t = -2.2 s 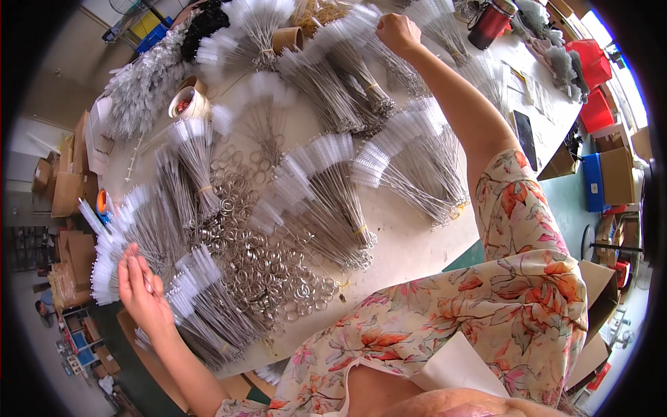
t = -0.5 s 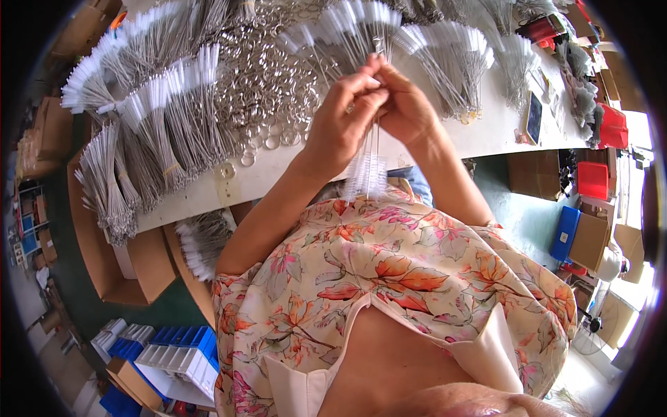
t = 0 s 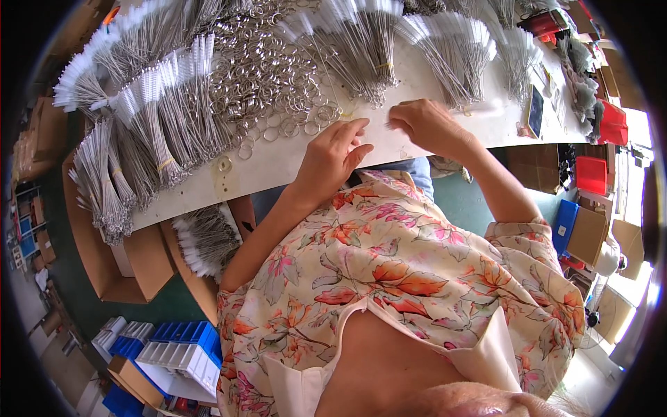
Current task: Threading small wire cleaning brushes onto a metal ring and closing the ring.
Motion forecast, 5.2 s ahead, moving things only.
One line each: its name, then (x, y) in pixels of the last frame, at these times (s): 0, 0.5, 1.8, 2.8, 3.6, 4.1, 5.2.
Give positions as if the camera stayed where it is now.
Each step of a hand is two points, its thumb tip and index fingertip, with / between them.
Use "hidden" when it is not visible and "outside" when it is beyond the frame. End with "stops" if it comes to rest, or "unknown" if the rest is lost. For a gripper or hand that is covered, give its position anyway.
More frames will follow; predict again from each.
bunch of wire cleaning brushes: (448, 123) (469, 117) (380, 90) (377, 117) (362, 125) stops
metal ring: hidden (331, 53) (300, 86) (303, 120) (292, 149) stops
bunch of wire cleaning brushes: hidden hidden hidden hidden (332, 0) (433, 48) (528, 55)
left hand: (368, 143)/(366, 126) (330, 52)/(332, 43) (293, 97)/(300, 68) (226, 60)/(225, 47) (191, 69)/(196, 73) (198, 89)/(188, 94) (116, 162)/(119, 168)
right hand: (400, 123)/(397, 122) (408, 118)/(410, 120) (317, 112)/(312, 100) (310, 123)/(310, 117) (330, 20)/(332, 16) (437, 60)/(441, 53) (522, 57)/(522, 56)

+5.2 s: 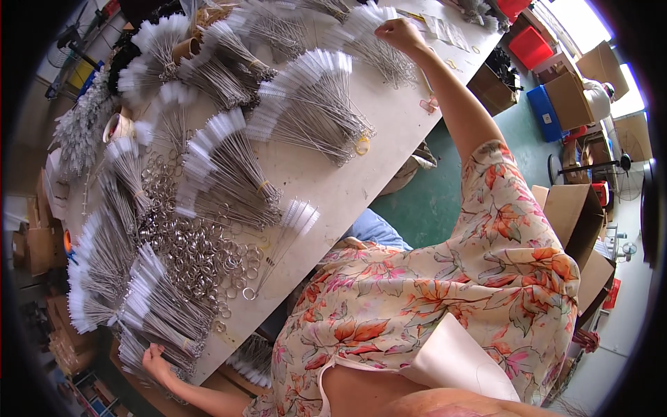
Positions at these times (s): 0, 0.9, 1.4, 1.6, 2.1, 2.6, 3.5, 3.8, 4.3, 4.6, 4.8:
bunch of wire cleaning brushes: (286, 242) (286, 242) (286, 242) (286, 242) (287, 235) (287, 229) (242, 273) (241, 276) (230, 292) (222, 299) (216, 294)
metal ring: (249, 294) (249, 294) hidden hidden hidden (247, 282) (218, 297) (206, 304) (186, 310) (184, 318) (182, 315)
bunch of wire cleaning brushes: (381, 26) (206, 168) (267, 276) (258, 244) (271, 283) (385, 169) (247, 287) (220, 292) (218, 304) (215, 312) (211, 306)
left hand: (151, 343)/(156, 346) (189, 224)/(197, 210) (251, 243)/(239, 240) (245, 274)/(189, 266) (248, 297)/(235, 291) (247, 282)/(243, 286) (222, 298)/(210, 287) (212, 305)/(192, 292) (186, 313)/(166, 289) (174, 317)/(177, 303) (172, 311)/(173, 297)
right hand: (378, 34)/(378, 32) (190, 136)/(180, 157) (222, 195)/(211, 210) (220, 216)/(215, 228) (242, 286)/(253, 291) (344, 185)/(342, 182) (240, 292)/(249, 293) (212, 287)/(222, 295) (203, 308)/(203, 300) (197, 309)/(200, 306) (196, 303)/(197, 299)

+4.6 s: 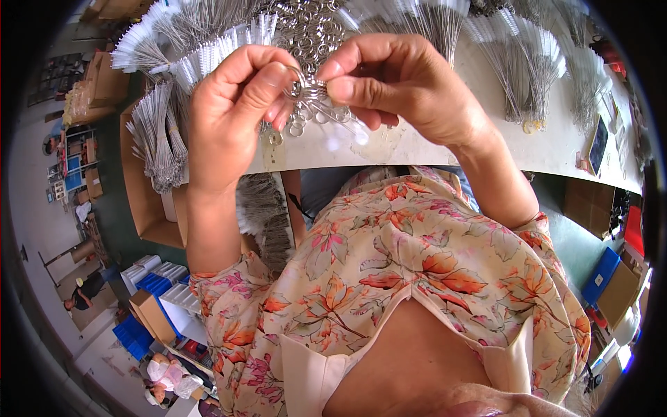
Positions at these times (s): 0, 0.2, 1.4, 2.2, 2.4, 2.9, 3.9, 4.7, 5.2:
bunch of wire cleaning brushes: (328, 115) (324, 105) (218, 140) (270, 210) (283, 207) hidden hidden hidden hidden
metal ring: (296, 83) (291, 81) (179, 82) (293, 184) hidden hidden hidden hidden hidden
bunch of wire cleaning brushes: (342, 113) (336, 104) (222, 143) (270, 209) (283, 207) hidden hidden hidden hidden
left hand: (277, 74)/(296, 65) (277, 69)/(292, 58) (143, 91)/(163, 73) (289, 192)/(289, 188) (285, 207)/(283, 200) (263, 202)/(271, 194) (198, 9)/(193, 13) outside/(241, 5) outside
right hand: (331, 88)/(326, 92) (327, 83)/(324, 84) (193, 102)/(200, 76) (315, 147)/(313, 149) (346, 119)/(341, 124) (345, 84)/(341, 92) outside outside outside

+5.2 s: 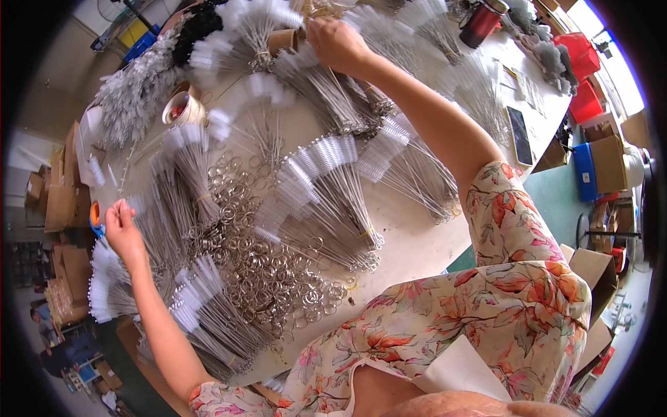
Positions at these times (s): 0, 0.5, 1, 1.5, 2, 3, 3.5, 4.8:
bunch of wire cleaning brushes: (311, 26) (389, 22) (395, 18) (389, 248) (457, 184) (366, 290) (388, 258) (342, 290)
metal ring: hidden hidden hidden hidden hidden (319, 297) (322, 311) (302, 307)
left hand: (121, 204)/(122, 199) (159, 279)/(172, 276) (296, 228)/(294, 203) (407, 264)/(413, 265) (393, 300)/(389, 291) (306, 340)/(315, 332) (327, 356)/(318, 347) (312, 352)/(304, 341)
right hand: (320, 44)/(320, 41) (385, 25)/(392, 24) (406, 47)/(384, 47) (402, 221)/(392, 232) (429, 249)/(427, 247) (343, 357)/(338, 353) (347, 350)/(340, 356) (325, 350)/(318, 340)

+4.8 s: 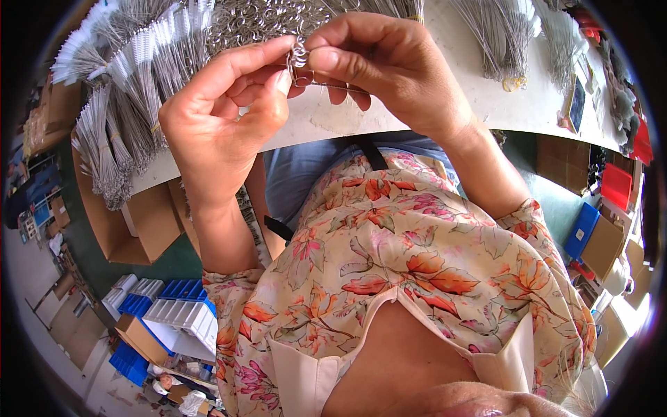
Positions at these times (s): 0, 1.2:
bunch of wire cleaning brushes: (349, 83) (373, 83)
metal ring: (291, 65) (309, 105)
left hand: (282, 79)/(284, 42) (195, 43)/(187, 46)
right hand: (316, 55)/(306, 54) outside

